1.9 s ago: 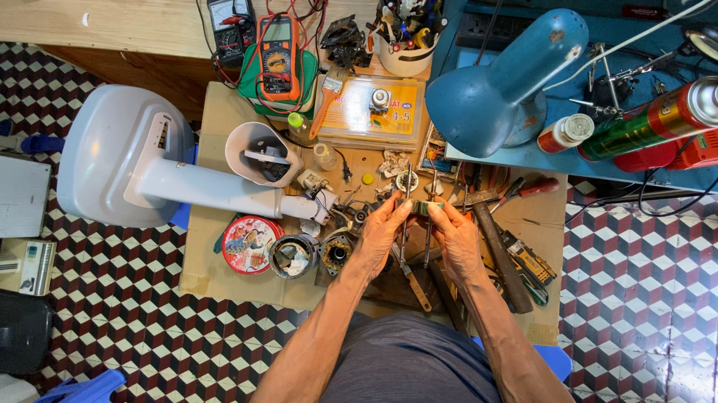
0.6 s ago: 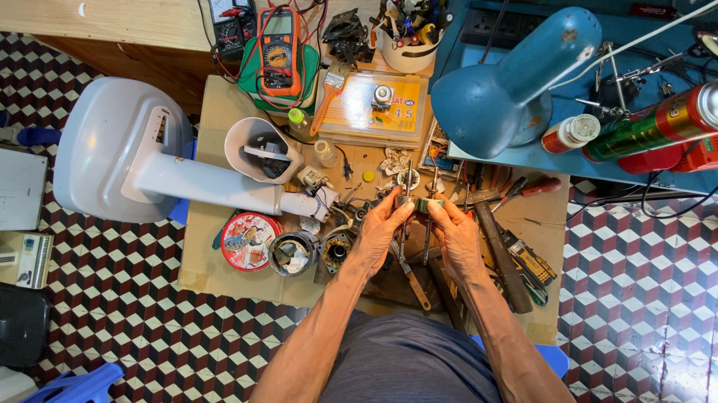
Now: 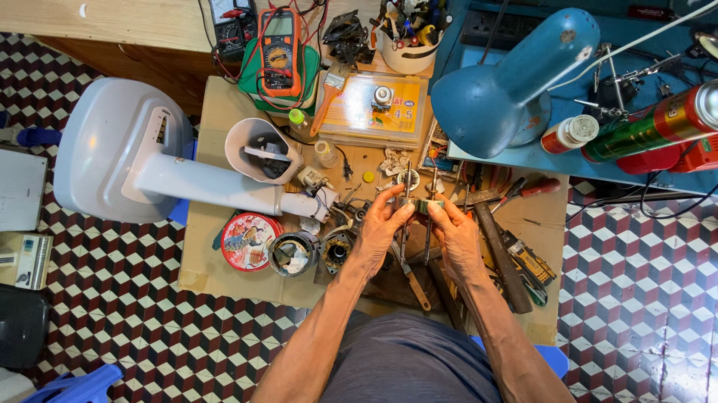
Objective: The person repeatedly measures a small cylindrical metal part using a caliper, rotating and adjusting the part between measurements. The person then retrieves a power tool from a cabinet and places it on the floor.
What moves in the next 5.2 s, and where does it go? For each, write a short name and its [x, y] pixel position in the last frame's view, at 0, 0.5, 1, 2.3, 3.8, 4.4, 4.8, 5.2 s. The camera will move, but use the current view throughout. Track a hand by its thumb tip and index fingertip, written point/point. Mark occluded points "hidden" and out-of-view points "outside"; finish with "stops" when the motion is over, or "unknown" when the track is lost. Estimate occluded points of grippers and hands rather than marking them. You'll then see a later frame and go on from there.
silver motor rotor with long shaft: [406, 206] [409, 206] [408, 206] [394, 219] [444, 264] [456, 264] [399, 254] [383, 238]
green motor rotor with long shaft: [430, 207] [434, 209] [435, 212] [430, 231] [433, 236] [433, 236] [433, 236] [426, 237]
left hand: [410, 208]/[403, 188] [413, 208]/[409, 192] [411, 210]/[406, 193] [401, 233]/[392, 209] [408, 313]/[414, 275] [398, 303]/[410, 271] [390, 242]/[401, 249] [380, 240]/[385, 228]
right hand: [434, 206]/[429, 195] [438, 206]/[431, 194] [436, 208]/[426, 200] [454, 236]/[457, 231] [435, 266]/[454, 250] [442, 266]/[463, 251] [397, 269]/[407, 238] [425, 248]/[437, 233]

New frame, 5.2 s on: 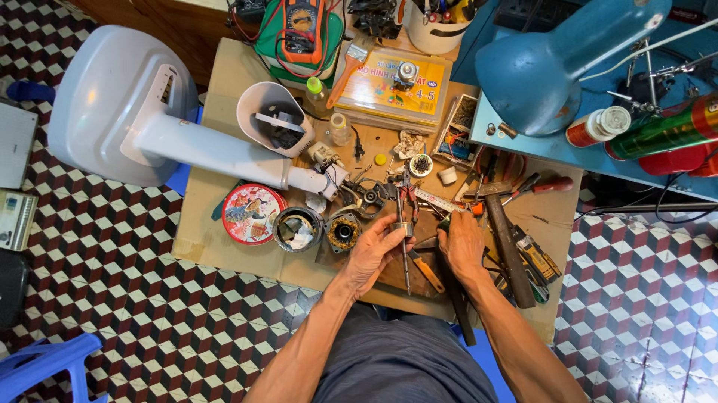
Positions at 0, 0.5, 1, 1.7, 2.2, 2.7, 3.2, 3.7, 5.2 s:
silver motor rotor with long shaft: [403, 228] [400, 228] [404, 218] [398, 207] [397, 204] [396, 198] [398, 206] [397, 201] [405, 198]
green motor rotor with long shaft: [445, 224] [452, 227] [426, 222] [419, 209] [418, 205] [419, 199] [422, 208] [421, 203] [430, 202]
left hand: [400, 231]/[403, 217] [401, 232]/[400, 209] [405, 221]/[402, 204] [392, 207]/[393, 192] [392, 206]/[393, 190] [392, 200]/[392, 186] [394, 207]/[394, 190] [393, 204]/[393, 186] [402, 200]/[403, 183]
right hand: [442, 232]/[454, 217] [447, 236]/[457, 222] [432, 222]/[424, 212] [428, 207]/[415, 205] [427, 204]/[415, 203] [425, 200]/[414, 196] [426, 209]/[417, 196] [427, 205]/[416, 191] [434, 205]/[425, 191]

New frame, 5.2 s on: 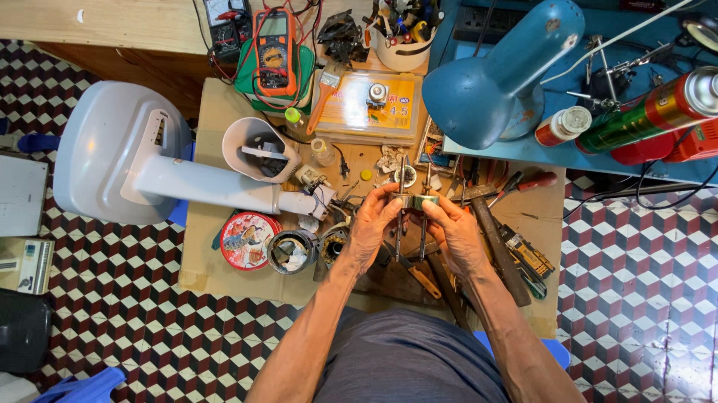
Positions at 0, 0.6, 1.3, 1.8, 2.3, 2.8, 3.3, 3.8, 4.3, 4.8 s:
silver motor rotor with long shaft: [401, 201] [403, 200] [398, 199] [393, 201] [394, 198] [415, 212] [468, 219] [458, 230] [533, 240] [469, 233]
green motor rotor with long shaft: [425, 203] [427, 204] [421, 202] [431, 217] [441, 201] stops
left hand: [397, 203]/[397, 187] [401, 201]/[401, 188] [399, 200]/[396, 189] [398, 217]/[388, 186] [404, 212]/[388, 175] [425, 228]/[411, 184] [412, 234]/[417, 218] [421, 224]/[420, 218] [421, 226]/[419, 218] [414, 224]/[406, 221]
right hand: [430, 205]/[420, 194] [432, 203]/[422, 199] [426, 202]/[416, 199] [425, 224]/[436, 206] [424, 225]/[430, 214] [434, 209]/[408, 206] [457, 221]/[477, 213] [446, 230]/[470, 220] [505, 234]/[538, 230] [452, 230]/[475, 221]

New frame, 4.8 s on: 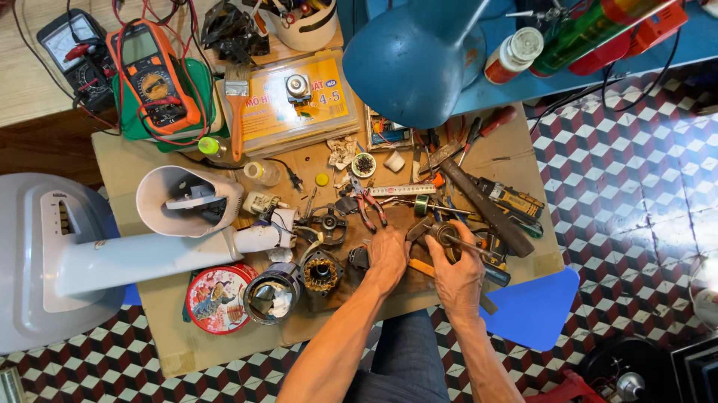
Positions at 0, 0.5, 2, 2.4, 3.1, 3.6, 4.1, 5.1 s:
silver motor rotor with long shaft: [448, 237] [358, 259] [377, 259] [380, 261] [381, 263] [384, 263] [385, 259] [387, 257]
green motor rotor with long shaft: [422, 205] [422, 205] [402, 245] [404, 248] [406, 249] [409, 249] stops
left hand: [409, 241]/[401, 240] [345, 247]/[364, 242] [368, 264]/[370, 242] [370, 267]/[372, 245] [373, 271]/[373, 247] [374, 270]/[377, 247] [377, 264]/[379, 242] [377, 259]/[382, 239]
right hand: [429, 241]/[451, 223] [413, 258]/[410, 229] [398, 248]/[395, 242] [400, 251]/[395, 247] [401, 253]/[396, 244] [404, 254]/[400, 245] [406, 249]/[402, 242] [408, 249]/[405, 242]

